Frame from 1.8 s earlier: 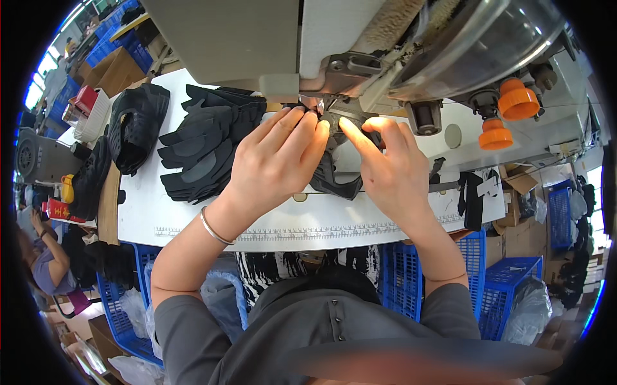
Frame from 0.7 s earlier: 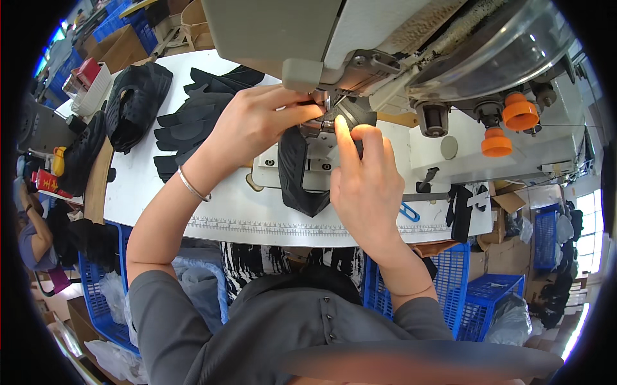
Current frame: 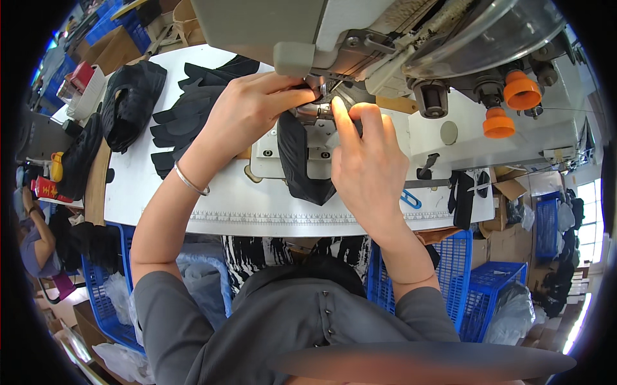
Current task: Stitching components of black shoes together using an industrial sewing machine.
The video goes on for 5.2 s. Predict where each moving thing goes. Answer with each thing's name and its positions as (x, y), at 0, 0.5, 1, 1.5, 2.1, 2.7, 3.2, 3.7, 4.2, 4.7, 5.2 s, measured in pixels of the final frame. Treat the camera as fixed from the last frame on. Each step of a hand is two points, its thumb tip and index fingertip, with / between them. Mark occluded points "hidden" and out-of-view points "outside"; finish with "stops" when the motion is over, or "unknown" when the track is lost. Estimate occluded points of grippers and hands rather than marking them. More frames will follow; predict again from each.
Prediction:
black shoe upper with overlay piece: (304, 144) (312, 137) (318, 117) (316, 112) (311, 110) (317, 120) (296, 114) (321, 134) stops
left hand: (280, 104)/(303, 95) (286, 109)/(308, 95) (306, 131)/(316, 114) (307, 132)/(318, 115) (307, 131)/(317, 113) (298, 132)/(304, 119) (262, 112)/(294, 83) (300, 134)/(314, 111) (302, 133)/(315, 113) (310, 128)/(324, 110) (302, 135)/(322, 118)
right hand: (351, 145)/(338, 107) (368, 126)/(347, 97) (361, 100)/(343, 87) (358, 97)/(368, 99) (354, 99)/(363, 91) (359, 117)/(353, 105) (311, 143)/(312, 116) (342, 123)/(343, 99) (344, 126)/(343, 98) (337, 124)/(339, 106) (341, 124)/(339, 93)

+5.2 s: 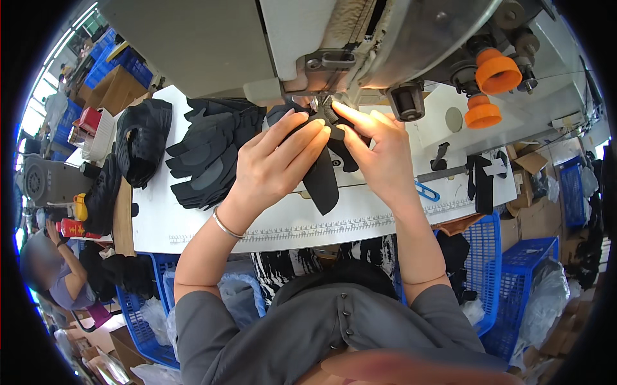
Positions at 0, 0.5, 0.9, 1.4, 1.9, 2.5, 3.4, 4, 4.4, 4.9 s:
black shoe upper with overlay piece: (326, 146) (326, 148) (326, 149) (320, 143) (319, 141) (316, 134) (319, 133) stops
left hand: (305, 150)/(320, 131) (315, 149)/(326, 133) (310, 143)/(322, 127) (303, 146)/(316, 131) (307, 156)/(318, 123) (312, 147)/(312, 128) (309, 141)/(316, 120) (311, 147)/(318, 125) (324, 151)/(322, 129) (323, 145)/(322, 130)
right hand: (341, 132)/(333, 102) (351, 144)/(342, 111) (348, 150)/(337, 117) (341, 158)/(338, 117) (338, 157)/(338, 115) (334, 156)/(335, 112) (326, 154)/(339, 110) (323, 154)/(344, 113) (353, 140)/(355, 114) (350, 129)/(339, 109)

